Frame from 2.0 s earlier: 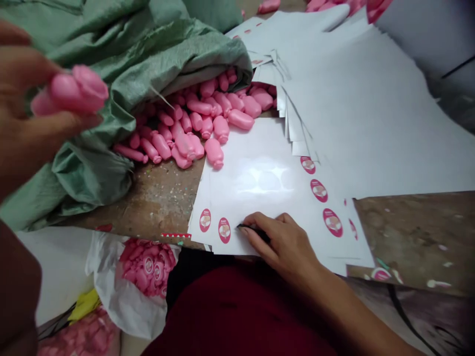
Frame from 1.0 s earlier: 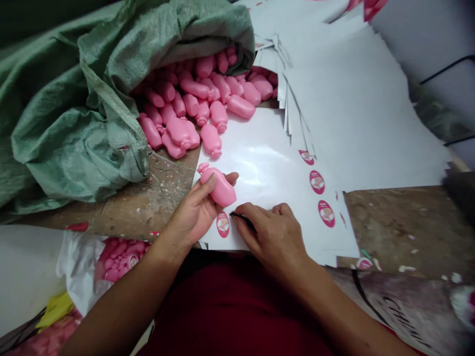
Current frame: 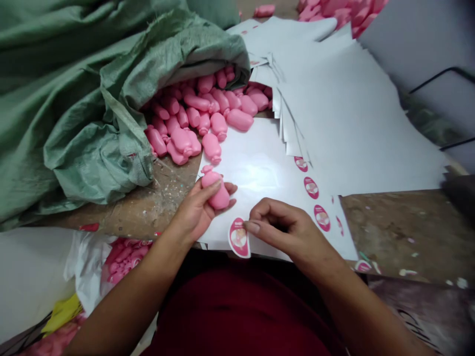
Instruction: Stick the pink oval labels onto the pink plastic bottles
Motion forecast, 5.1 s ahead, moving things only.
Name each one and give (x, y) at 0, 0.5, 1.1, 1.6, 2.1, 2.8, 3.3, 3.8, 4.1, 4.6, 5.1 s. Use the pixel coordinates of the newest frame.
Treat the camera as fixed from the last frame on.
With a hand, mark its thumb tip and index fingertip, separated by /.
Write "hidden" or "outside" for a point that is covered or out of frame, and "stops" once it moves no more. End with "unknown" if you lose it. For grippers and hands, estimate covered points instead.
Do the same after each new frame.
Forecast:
pink plastic bottle: (215, 190) (240, 219) (242, 216) (240, 231) outside hidden hidden hidden hidden hidden hidden
pink oval label: (239, 238) (245, 227) (246, 224) (240, 235) outside hidden hidden hidden hidden hidden hidden
black tweezers: (256, 223) (273, 216) (272, 213) (290, 226) (334, 238) (389, 254) (336, 236) (338, 233) (333, 231) (332, 236) (345, 248)
stack of white label sheets: (266, 188) (266, 188) (266, 188) (266, 188) (266, 188) (261, 200) (252, 197) (255, 197) (254, 200) (255, 202) (265, 210)
left hand: (221, 182)/(220, 177) (228, 186)/(248, 194) (249, 206)/(250, 195) (262, 249)/(245, 210) outside (224, 229)/(216, 201) (204, 221)/(194, 192) (203, 222)/(199, 204) (202, 221)/(198, 204) (204, 224)/(200, 205) (206, 227)/(202, 207)
right hand: (242, 221)/(253, 230) (252, 215)/(255, 224) (254, 210)/(258, 219) (268, 224)/(269, 230) (273, 278)/(275, 276) (380, 253)/(367, 238) (333, 240)/(327, 224) (331, 239)/(328, 224) (329, 236)/(325, 222) (329, 239)/(327, 222) (340, 245)/(336, 227)

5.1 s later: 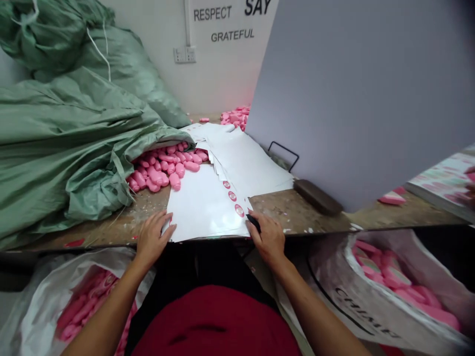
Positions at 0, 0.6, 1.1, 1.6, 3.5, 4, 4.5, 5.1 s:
black tweezers: (253, 222) (264, 216) (261, 223) (244, 198) (295, 180) (280, 173) (278, 170) (277, 168)
pile of blank white backing sheets: (246, 163) (246, 163) (246, 163) (246, 163) (246, 163) (238, 154) (236, 153) (234, 151)
left hand: (173, 224)/(172, 214) (176, 239)/(175, 222) (176, 236)/(175, 219) (178, 224)/(178, 207) unknown
right hand: (249, 220)/(247, 212) (257, 219)/(255, 213) (253, 225)/(248, 218) (240, 198)/(238, 195) (280, 169)/(284, 169) (276, 163)/(273, 164) unknown

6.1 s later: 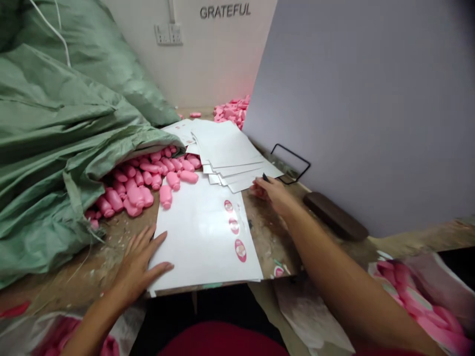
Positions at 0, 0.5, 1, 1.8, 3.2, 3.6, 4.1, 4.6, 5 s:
black tweezers: (266, 180) (251, 235) (248, 232) (251, 235) (230, 316) (234, 283) (240, 248) (236, 254) (232, 252)
stack of white label sheets: (203, 235) (207, 237) (210, 238) (192, 249) (180, 240) stops
pink plastic bottle: (165, 196) (165, 196) (165, 196) (165, 196) (172, 254) (162, 244) (193, 243) (201, 234) (200, 234)
left hand: (165, 260)/(164, 236) (169, 244)/(167, 224) (169, 219)/(169, 222) (156, 250)/(153, 239) (177, 260)/(174, 245) (172, 249)/(165, 236) (200, 242)/(197, 229) (209, 232)/(205, 224) (208, 232)/(205, 223)
right hand: (253, 179)/(252, 181) (242, 236)/(238, 232) (243, 233)/(239, 227) (244, 234)/(239, 228) (232, 301)/(223, 297) (221, 284)/(219, 278) (234, 248)/(227, 247) (230, 250)/(228, 253) (226, 249)/(225, 252)

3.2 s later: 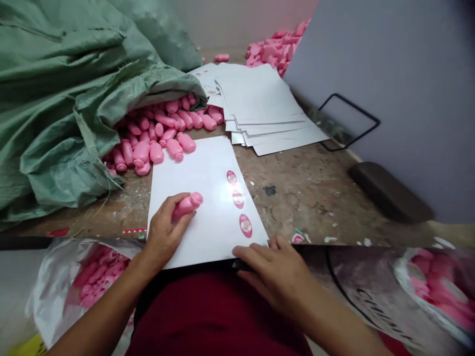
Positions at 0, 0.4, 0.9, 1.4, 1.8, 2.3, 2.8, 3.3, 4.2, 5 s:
black tweezers: (242, 265) (251, 239) (260, 208) (255, 214) (250, 212) (253, 209) (250, 209) (263, 204) (251, 200) (255, 198)
pink plastic bottle: (187, 206) (177, 196) (210, 197) (220, 189) (219, 189) (218, 189) (216, 189) (217, 189) (222, 205) (221, 208)
pink oval label: (246, 225) (246, 225) (246, 225) (246, 225) (246, 225) (246, 225) (246, 225) (237, 207) (225, 209) (221, 211)
left hand: (192, 212)/(190, 198) (187, 201)/(181, 189) (219, 196)/(215, 185) (228, 189)/(223, 181) (227, 188)/(224, 181) (226, 187)/(223, 182) (224, 186)/(221, 182) (225, 186)/(222, 182) (208, 181)/(231, 189) (238, 225)/(227, 191)
right hand: (245, 254)/(237, 249) (236, 238)/(234, 233) (254, 207)/(246, 206) (249, 210)/(245, 212) (244, 208)/(242, 211) (244, 208)/(241, 209) (244, 204)/(244, 207) (242, 201)/(255, 210) (231, 197)/(236, 209) (239, 194)/(241, 202)

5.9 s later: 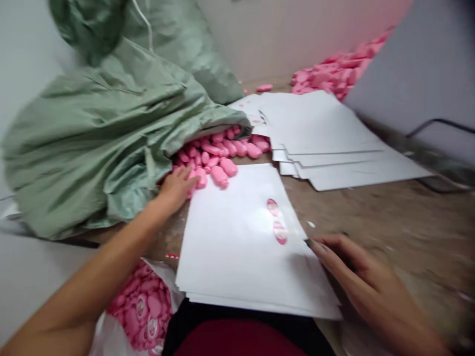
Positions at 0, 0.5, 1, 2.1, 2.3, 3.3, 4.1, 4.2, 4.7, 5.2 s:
black tweezers: (319, 247) (302, 228) (297, 227) (301, 228) (300, 227) (322, 226) (323, 227) (328, 226) (308, 231) (303, 232)
pink plastic bottle: (225, 197) (252, 212) (264, 223) (304, 275) (305, 276) (259, 219) (256, 219) (257, 219) (271, 234) (272, 233)
pink oval label: (280, 232) (280, 232) (280, 232) (280, 232) (280, 232) (280, 232) (293, 228) (298, 232) (275, 240) (273, 241)
left hand: (191, 184)/(201, 178) (264, 204)/(250, 195) (282, 219)/(272, 213) (278, 274)/(291, 266) (279, 276)/(291, 266) (268, 218)/(264, 210) (264, 218)/(261, 211) (267, 219)/(263, 211) (254, 205)/(281, 217) (273, 217)/(280, 219)
right hand: (311, 243)/(306, 245) (293, 226)/(289, 226) (288, 223)/(287, 227) (292, 225)/(291, 229) (291, 224)/(289, 228) (304, 220)/(307, 229) (299, 221)/(313, 233) (304, 220)/(316, 232) (282, 226)/(289, 239) (279, 226)/(285, 238)

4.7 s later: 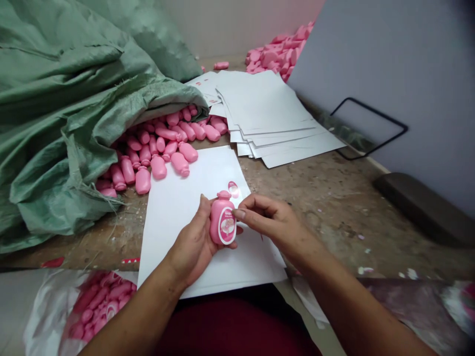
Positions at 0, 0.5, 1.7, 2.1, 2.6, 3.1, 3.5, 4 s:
black tweezers: (254, 212) (252, 212) (267, 240) (264, 243) (261, 241) (259, 240) (257, 244) (266, 246)
pink plastic bottle: (223, 220) (223, 219) (224, 243) stops
pink oval label: (227, 225) (227, 225) (235, 256) (231, 256) (228, 253) (226, 251) (226, 252) (231, 257)
left hand: (206, 192)/(234, 200) (223, 202)/(233, 202) (213, 219)/(230, 217) (214, 221)/(228, 217) stops
right hand: (230, 211)/(240, 221) (231, 210)/(238, 220) (239, 248)/(243, 249) (235, 246)/(239, 252) (232, 243)/(236, 250) (231, 241)/(236, 248) (232, 244)/(239, 254) (236, 245)/(240, 254)

